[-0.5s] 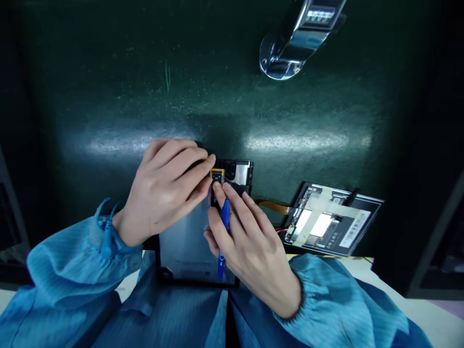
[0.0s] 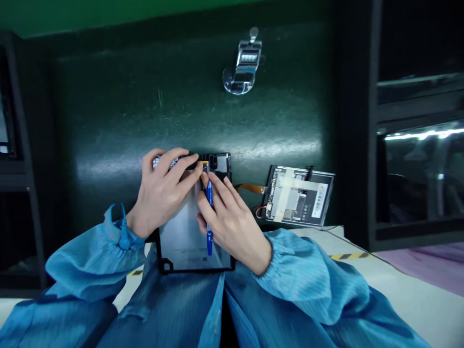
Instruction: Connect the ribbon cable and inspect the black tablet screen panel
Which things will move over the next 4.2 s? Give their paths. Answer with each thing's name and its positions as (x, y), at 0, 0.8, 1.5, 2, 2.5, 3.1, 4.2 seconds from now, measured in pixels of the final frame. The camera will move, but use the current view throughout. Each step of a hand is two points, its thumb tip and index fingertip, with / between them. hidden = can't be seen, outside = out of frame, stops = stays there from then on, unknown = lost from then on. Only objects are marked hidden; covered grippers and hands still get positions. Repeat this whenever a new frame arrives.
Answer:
black tablet screen panel: (194, 215) (199, 230) stops
blue pen: (210, 215) (292, 204) (284, 197) (284, 194) (284, 199) (283, 198) (327, 209)
test circuit board with battery: (299, 196) (299, 193) (295, 189) (294, 188) (297, 192) (297, 191) (314, 188)
orange ribbon cable: (249, 188) (241, 192) (228, 178) (228, 178) (228, 175) (230, 170) (265, 227)
left hand: (194, 174)/(203, 168) (259, 218)/(252, 216) (253, 205)/(251, 203) (251, 204)/(241, 210) (259, 200)/(252, 203) (259, 197)/(250, 196) (299, 284)/(292, 257)
right hand: (198, 213)/(197, 188) (267, 202)/(277, 177) (267, 191)/(269, 177) (269, 189)/(270, 174) (269, 191)/(272, 179) (275, 190)/(269, 178) (309, 199)/(307, 184)

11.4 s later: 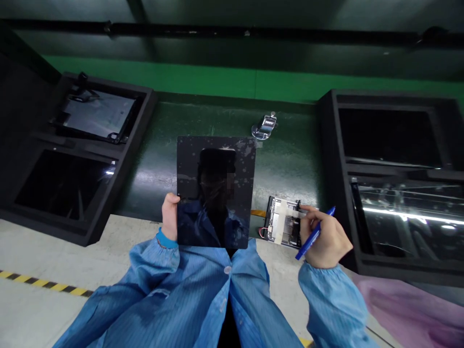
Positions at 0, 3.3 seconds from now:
black tablet screen panel: (215, 192) (203, 190)
blue pen: (315, 233) (270, 203)
test circuit board with battery: (289, 222) (303, 203)
orange ribbon cable: (258, 213) (246, 179)
left hand: (178, 197)/(187, 182) (179, 180)/(181, 184)
right hand: (308, 213)/(304, 215) (262, 193)/(264, 178)

